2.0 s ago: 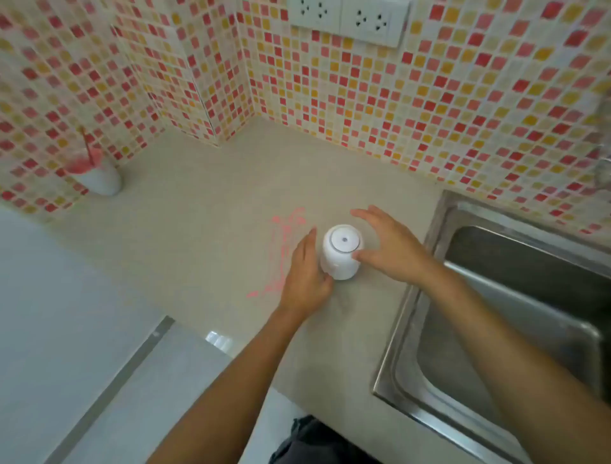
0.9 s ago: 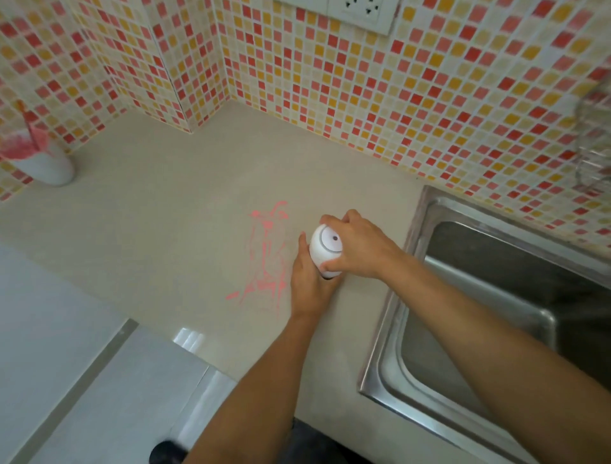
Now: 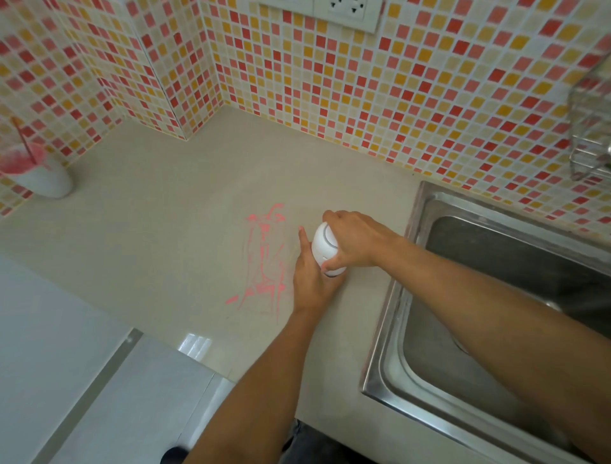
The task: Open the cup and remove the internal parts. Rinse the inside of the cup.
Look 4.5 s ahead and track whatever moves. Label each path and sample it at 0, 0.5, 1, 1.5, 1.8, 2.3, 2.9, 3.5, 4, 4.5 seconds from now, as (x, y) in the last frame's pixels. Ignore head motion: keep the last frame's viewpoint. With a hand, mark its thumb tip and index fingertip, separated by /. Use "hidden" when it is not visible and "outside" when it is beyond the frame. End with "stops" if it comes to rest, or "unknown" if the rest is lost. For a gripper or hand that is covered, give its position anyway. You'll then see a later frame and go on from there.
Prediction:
white cup lid: (328, 248) (336, 242) (391, 219) (380, 242) stops
clear plastic cup: (330, 276) (336, 271) (337, 251) (329, 253) (344, 271) (452, 337) (474, 342) (487, 337) (585, 320) outside
left hand: (350, 266)/(299, 226) (356, 266)/(311, 225) (352, 270)/(327, 240) (347, 273)/(318, 240) (363, 293)/(335, 255) (463, 369)/(453, 317) (461, 344)/(475, 322) (448, 337)/(494, 313) (574, 341)/(577, 295) outside
right hand: (322, 269)/(328, 227) (348, 261)/(326, 219) (387, 227)/(408, 205) (363, 267)/(389, 233) (392, 277)/(427, 245) (488, 390)/(517, 374) (529, 403)/(546, 384) (528, 404)/(546, 383) outside outside

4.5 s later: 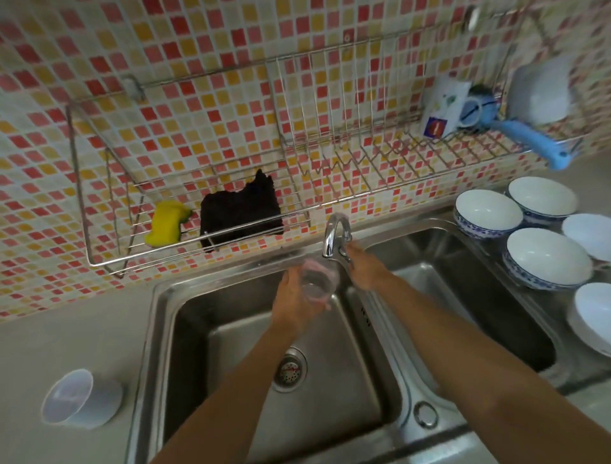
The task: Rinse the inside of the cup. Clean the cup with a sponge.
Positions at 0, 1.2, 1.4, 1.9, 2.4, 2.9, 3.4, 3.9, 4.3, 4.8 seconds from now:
clear plastic cup: (318, 279) (323, 281) (328, 281) (323, 279) (319, 285) (304, 330) (294, 344) (284, 346) (252, 346) (177, 323)
left hand: (326, 304)/(323, 274) (347, 301)/(331, 271) (349, 300)/(333, 269) (346, 298)/(331, 273) (341, 304)/(318, 272) (306, 354)/(295, 315) (287, 366)/(288, 323) (270, 357)/(281, 322) (258, 369)/(235, 329) (188, 344)/(158, 309)
right hand: (347, 267)/(338, 244) (343, 262)/(338, 263) (343, 255)/(342, 258) (354, 244)/(357, 241) (351, 271)/(360, 258) (370, 322)/(364, 303) (370, 322)/(363, 303) (373, 324)/(362, 296) (309, 314)/(304, 297) (133, 224)/(149, 199)

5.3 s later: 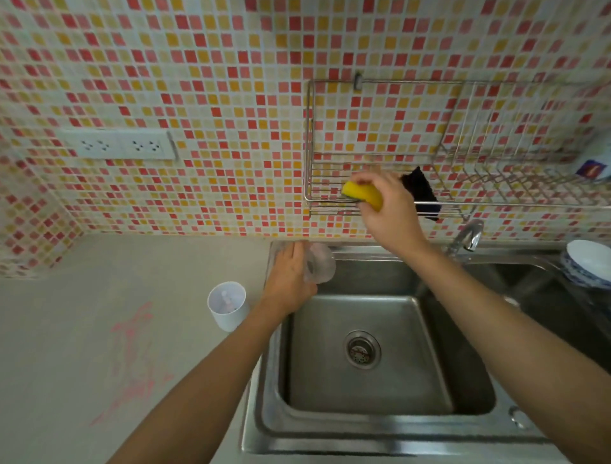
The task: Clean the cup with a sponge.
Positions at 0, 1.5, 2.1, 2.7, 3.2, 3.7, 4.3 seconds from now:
clear plastic cup: (319, 263) (383, 265) (371, 261) (360, 266) (357, 266) (357, 260) (357, 260)
yellow sponge: (364, 194) (392, 272) (383, 267) (358, 283) (365, 275) (363, 273) (356, 276)
left hand: (314, 280)/(309, 243) (399, 292)/(379, 247) (372, 277)/(374, 240) (360, 285)/(362, 248) (356, 283)/(363, 245) (362, 290)/(356, 239) (357, 280)/(362, 242)
right hand: (361, 204)/(353, 177) (407, 287)/(398, 273) (398, 285)/(381, 275) (370, 290)/(358, 280) (380, 286)/(364, 279) (370, 285)/(361, 275) (367, 285)/(352, 277)

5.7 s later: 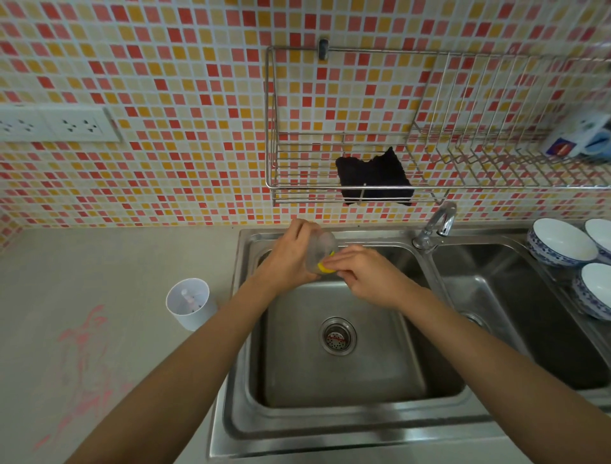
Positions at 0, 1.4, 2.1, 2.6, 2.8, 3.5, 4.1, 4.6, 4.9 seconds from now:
clear plastic cup: (320, 251) (319, 248) (319, 252) (318, 257) (317, 254) (318, 247) (316, 252) (315, 239) (319, 246)
yellow sponge: (327, 265) (333, 251) (333, 251) (337, 285) (327, 260) (332, 245) (330, 265) (322, 257) (332, 238)
left hand: (327, 276)/(318, 232) (323, 273)/(325, 222) (320, 280)/(325, 228) (317, 281)/(327, 236) (319, 279)/(328, 230) (322, 273)/(325, 224) (319, 280)/(325, 230) (324, 268)/(314, 218) (325, 273)/(329, 222)
right hand: (337, 271)/(320, 261) (344, 267)/(331, 255) (354, 274)/(333, 262) (333, 277)/(320, 270) (344, 278)/(326, 267) (350, 269)/(332, 257) (341, 282)/(326, 267) (336, 261)/(320, 252) (344, 262)/(329, 252)

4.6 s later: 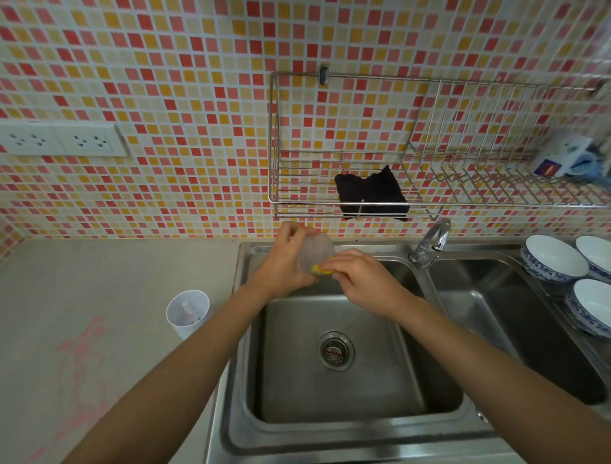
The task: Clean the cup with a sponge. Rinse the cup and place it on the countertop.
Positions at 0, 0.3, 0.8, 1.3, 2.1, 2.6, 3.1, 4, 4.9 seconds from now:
clear plastic cup: (315, 253) (319, 259) (318, 262) (319, 264) (312, 261) (302, 257) (296, 257) (412, 267) (423, 266)
yellow sponge: (322, 270) (331, 252) (323, 277) (332, 269) (330, 272) (314, 177) (306, 194) (313, 197) (313, 197)
left hand: (323, 280)/(315, 232) (324, 285)/(328, 236) (319, 288)/(324, 239) (326, 291)/(324, 238) (319, 287)/(315, 237) (311, 283)/(301, 234) (306, 283)/(291, 234) (425, 293)/(410, 251) (440, 282)/(418, 252)
right hand: (336, 274)/(320, 265) (343, 275)/(328, 265) (336, 282)/(320, 272) (347, 288)/(332, 276) (341, 273)/(327, 265) (314, 159)/(311, 151) (313, 178)/(312, 197) (438, 266)/(442, 257) (429, 275)/(414, 259)

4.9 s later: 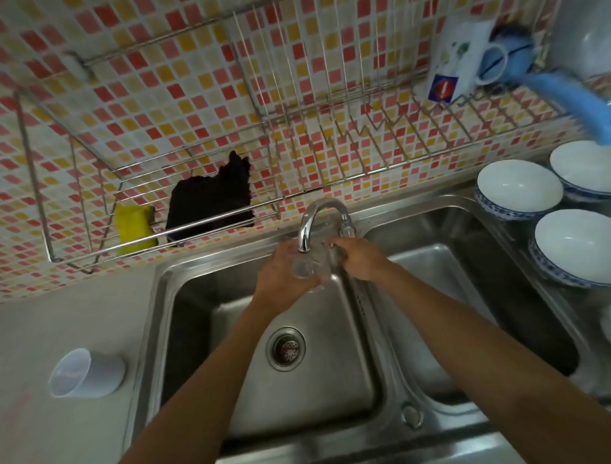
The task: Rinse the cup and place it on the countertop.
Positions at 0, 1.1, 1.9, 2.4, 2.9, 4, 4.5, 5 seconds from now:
clear plastic cup: (310, 264) (317, 284) (298, 291) (278, 375) (272, 377) (119, 426) outside outside
chrome faucet handle: (336, 243) (339, 242) (356, 230) (351, 231) stops
left hand: (329, 281)/(306, 245) (332, 298)/(306, 268) (317, 308)/(287, 271) (283, 391)/(275, 342) (256, 412)/(272, 368) (156, 426)/(103, 409) outside/(21, 446) (7, 424)/(3, 399)
right hand: (343, 260)/(326, 243) (332, 246)/(337, 243) (349, 234)/(357, 230) (326, 395)/(333, 362) (328, 396)/(338, 361) (300, 401)/(301, 372) (84, 399)/(101, 355) (48, 408)/(74, 347)

